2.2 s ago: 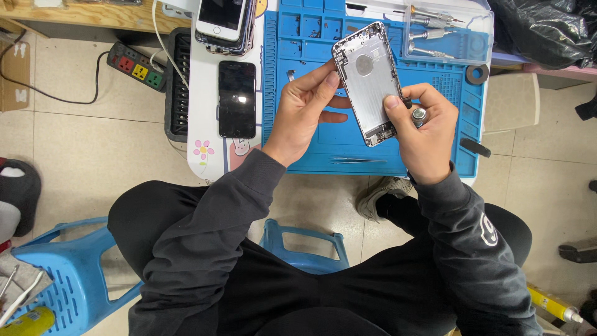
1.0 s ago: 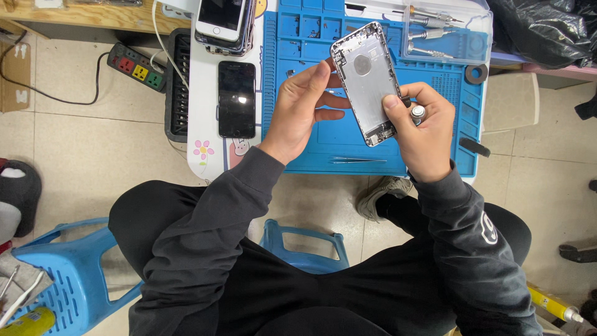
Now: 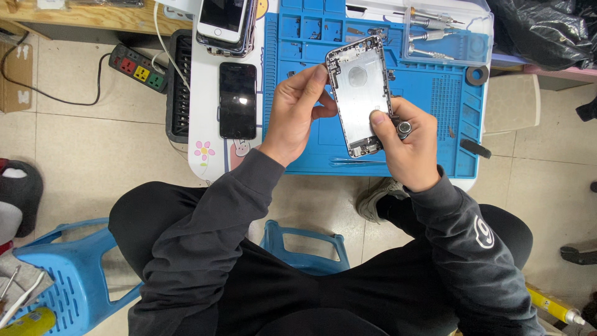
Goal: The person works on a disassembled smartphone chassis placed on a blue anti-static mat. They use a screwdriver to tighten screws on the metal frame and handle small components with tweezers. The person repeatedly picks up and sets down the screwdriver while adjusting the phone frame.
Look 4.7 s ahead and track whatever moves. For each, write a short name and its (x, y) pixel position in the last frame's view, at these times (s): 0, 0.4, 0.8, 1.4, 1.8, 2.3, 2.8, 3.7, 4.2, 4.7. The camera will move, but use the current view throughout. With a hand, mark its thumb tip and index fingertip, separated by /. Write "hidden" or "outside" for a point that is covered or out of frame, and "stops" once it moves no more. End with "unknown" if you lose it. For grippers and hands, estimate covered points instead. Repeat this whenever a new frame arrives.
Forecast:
light blue precision screwdriver: (402, 127) (397, 122) (402, 120) (393, 129) (390, 132) (403, 120) (400, 124) (397, 133) (406, 135) (403, 135)
left hand: (323, 75)/(339, 71) (324, 75)/(339, 69) (328, 72)/(336, 63) (324, 74)/(330, 70) (325, 75)/(331, 73) (326, 71)/(337, 65) (331, 75)/(338, 66) (334, 75)/(335, 73) stops
right hand: (377, 112)/(369, 115) (371, 112)/(363, 122) (379, 108)/(373, 116) (378, 110)/(372, 115) (377, 110)/(372, 116) (374, 108)/(367, 116) (377, 106)/(371, 112) (384, 106)/(379, 114) (388, 108)/(384, 114) (388, 108)/(384, 114)

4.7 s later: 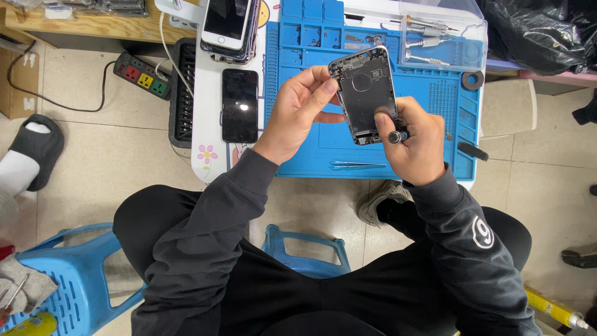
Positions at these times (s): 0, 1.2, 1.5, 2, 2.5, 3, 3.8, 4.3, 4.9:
silver phone chassis: (366, 95) (343, 137) (343, 144) (339, 139) (322, 143) (315, 148) (326, 148) stops
light blue precision screwdriver: (399, 136) (515, 73) (502, 90) (478, 111) (472, 114) (464, 91) stops
metal tweezers: (358, 165) (358, 165) (358, 165) (358, 165) (358, 165) (358, 165) (366, 153) stops
left hand: (334, 83)/(337, 84) (337, 111)/(339, 94) (339, 120)/(342, 105) (339, 116)/(341, 103) (329, 113)/(332, 104) (315, 123)/(317, 104) (305, 66)/(303, 64) (294, 67)/(298, 76) (298, 75)/(300, 73)
right hand: (385, 112)/(381, 117) (499, 52)/(485, 73) (498, 100)/(489, 99) (463, 120)/(474, 114) (460, 120)/(473, 121) (364, 163)/(365, 155) (375, 154)/(375, 156) (380, 153)/(378, 153) (378, 152)/(377, 151)

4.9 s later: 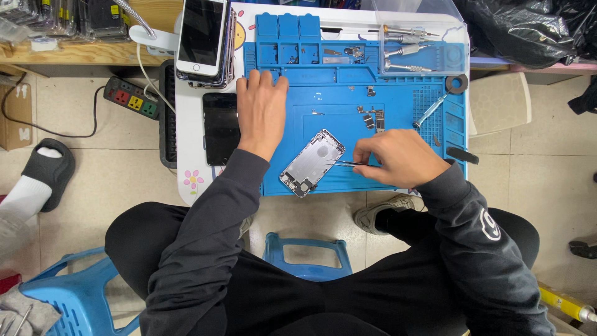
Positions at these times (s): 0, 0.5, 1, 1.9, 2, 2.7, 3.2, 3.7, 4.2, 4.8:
silver phone chassis: (312, 162) (312, 162) (312, 162) (312, 162) (312, 162) (312, 162) (312, 162) (312, 162) (311, 159) (309, 150)
metal tweezers: (350, 164) (349, 162) (366, 149) (367, 130) (368, 116) (364, 117) (359, 119) (358, 123) (347, 150) (341, 152)
left hand: (278, 93)/(279, 92) (283, 91)/(283, 89) (278, 91)/(289, 83) (288, 92)/(284, 95) (305, 93)/(302, 96) (333, 114)/(333, 105) (333, 117)/(336, 107) (328, 139)/(324, 113) (310, 173)/(314, 148) (307, 165)/(318, 151)
right hand: (362, 166)/(361, 165) (361, 164)/(361, 163) (373, 151)/(374, 148) (371, 134)/(372, 130) (373, 125)/(374, 117) (380, 115)/(370, 114) (375, 120)/(366, 118) (375, 120)/(367, 121) (359, 144)/(358, 146) (355, 146)/(353, 148)

